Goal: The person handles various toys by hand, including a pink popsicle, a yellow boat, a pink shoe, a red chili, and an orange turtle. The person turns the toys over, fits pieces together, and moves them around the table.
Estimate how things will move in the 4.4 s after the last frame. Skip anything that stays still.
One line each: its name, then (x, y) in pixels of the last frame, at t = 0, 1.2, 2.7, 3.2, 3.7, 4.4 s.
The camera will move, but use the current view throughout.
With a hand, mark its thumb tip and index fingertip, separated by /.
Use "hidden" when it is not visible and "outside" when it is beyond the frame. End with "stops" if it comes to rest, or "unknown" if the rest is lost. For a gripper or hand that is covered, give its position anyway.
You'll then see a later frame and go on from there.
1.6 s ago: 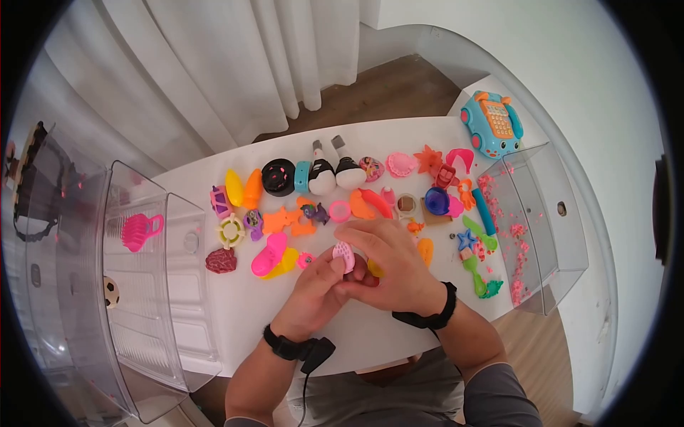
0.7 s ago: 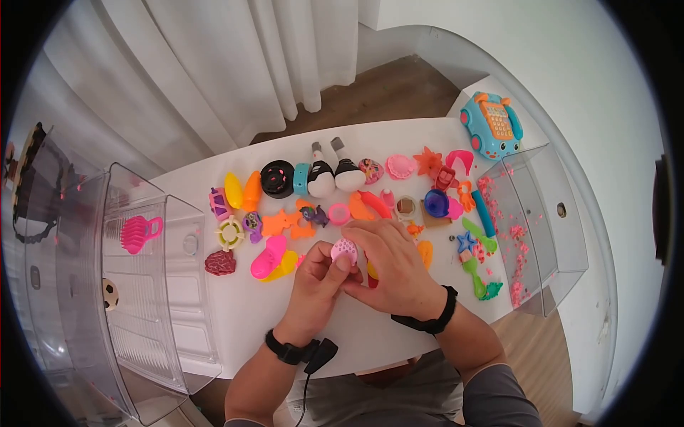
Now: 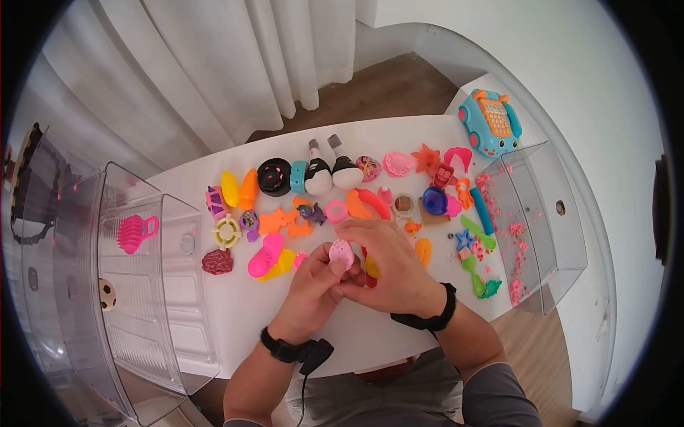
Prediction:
left hand: (327, 252)/(353, 256) (313, 246)/(359, 255) (337, 255)/(354, 257) (324, 253)/(358, 259) stops

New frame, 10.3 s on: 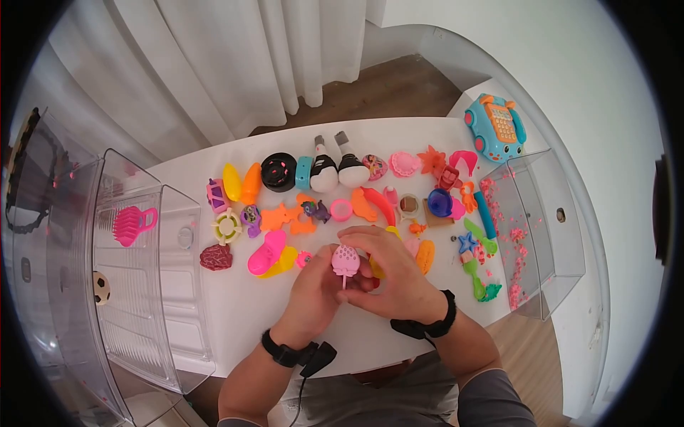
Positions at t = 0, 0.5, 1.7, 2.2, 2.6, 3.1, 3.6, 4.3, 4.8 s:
yellow toy boat: (376, 267) (376, 267) (376, 267) (376, 267) (376, 267) (376, 267) (376, 267) (412, 257) (392, 246)
left hand: (327, 248)/(358, 257) (338, 253)/(356, 258) (344, 256)/(355, 259) (338, 254)/(361, 253) (339, 254)/(346, 239) (316, 250)/(326, 252) (327, 249)/(329, 267) (341, 258)/(342, 275) (343, 260)/(344, 273)
right hand: (347, 292)/(347, 241) (347, 294)/(345, 241) (350, 286)/(347, 241) (368, 269)/(355, 246) (365, 260)/(368, 248) (387, 238)/(383, 230) (404, 239)/(414, 222) (381, 271)/(388, 229) (382, 262)/(388, 238)

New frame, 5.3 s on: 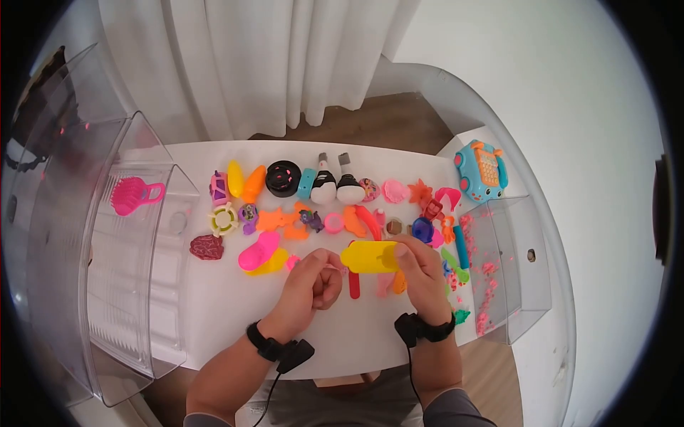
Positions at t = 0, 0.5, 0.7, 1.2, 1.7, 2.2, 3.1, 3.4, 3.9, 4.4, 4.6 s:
yellow toy boat: (370, 256) (329, 263) (346, 263) (349, 265) (344, 270) (337, 267) (352, 271) (347, 283) (358, 274) (357, 247) (347, 241)
small pink toy shoe: (379, 218) (379, 218) (379, 218) (379, 218) (379, 218) (379, 218) (379, 218) (379, 218) (383, 224) (377, 234) (380, 235)
left hand: (323, 253)/(340, 269) (304, 241)/(327, 259) (320, 254)/(336, 265) (340, 275)/(341, 254) (347, 272)/(346, 263) (341, 271)/(341, 258) (341, 273)/(348, 267) (342, 281)/(348, 272) (349, 279)/(355, 272) (347, 272)/(344, 245) (344, 271)/(342, 244)
right hand: (398, 247)/(386, 245) (346, 254)/(339, 239) (352, 260)/(349, 241) (374, 252)/(367, 234) (364, 264)/(364, 235) (353, 281)/(349, 244) (384, 248)/(379, 245) (391, 233)/(397, 219) (383, 243)/(391, 227) (384, 245)/(388, 237) (386, 244)/(390, 233)

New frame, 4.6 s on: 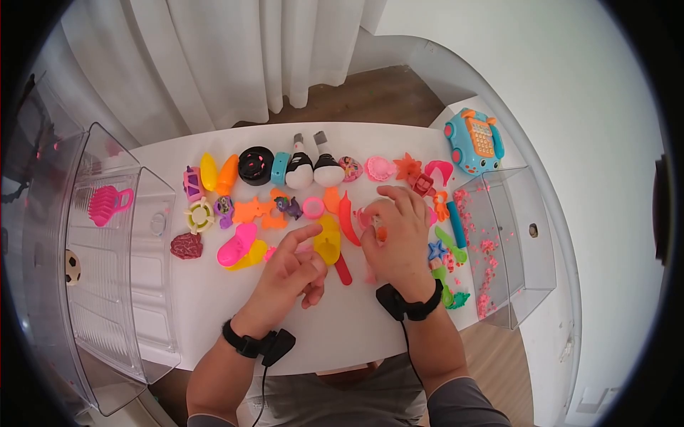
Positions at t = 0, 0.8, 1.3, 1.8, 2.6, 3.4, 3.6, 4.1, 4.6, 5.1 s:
small pink toy shoe: (364, 218) (321, 260) (322, 255) (320, 272) (323, 261) (316, 268) (309, 270) (319, 261) (322, 261) (325, 258)
left hand: (322, 262)/(321, 231) (305, 244)/(329, 252) (297, 240)/(330, 251) (309, 249)/(328, 264) (305, 246)/(330, 269) (321, 265)/(324, 260) (317, 269)/(319, 262) (322, 270)/(324, 261) (330, 274)/(333, 261) (307, 250)/(333, 262)
right hand: (370, 228)/(372, 215) (320, 277)/(321, 242) (323, 272)/(324, 238) (333, 261)/(328, 246) (326, 264)/(325, 246) (343, 271)/(331, 256) (326, 284)/(315, 248) (318, 279)/(318, 246) (320, 275)/(320, 243) (316, 277)/(324, 237)

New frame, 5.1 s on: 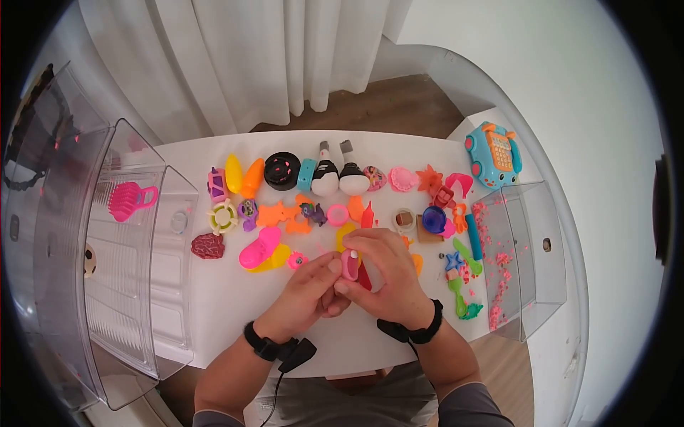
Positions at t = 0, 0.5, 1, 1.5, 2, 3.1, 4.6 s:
left hand: (333, 256)/(357, 269) (332, 252)/(359, 271) (333, 260)/(355, 275) (333, 258)/(359, 276) (340, 271)/(347, 272) (332, 253)/(354, 260) (322, 249)/(344, 266)
right hand: (340, 283)/(351, 245) (340, 284)/(351, 247) (341, 287)/(353, 252) (343, 288)/(349, 248) (340, 291)/(345, 251) (339, 286)/(352, 249) (318, 283)/(332, 246)

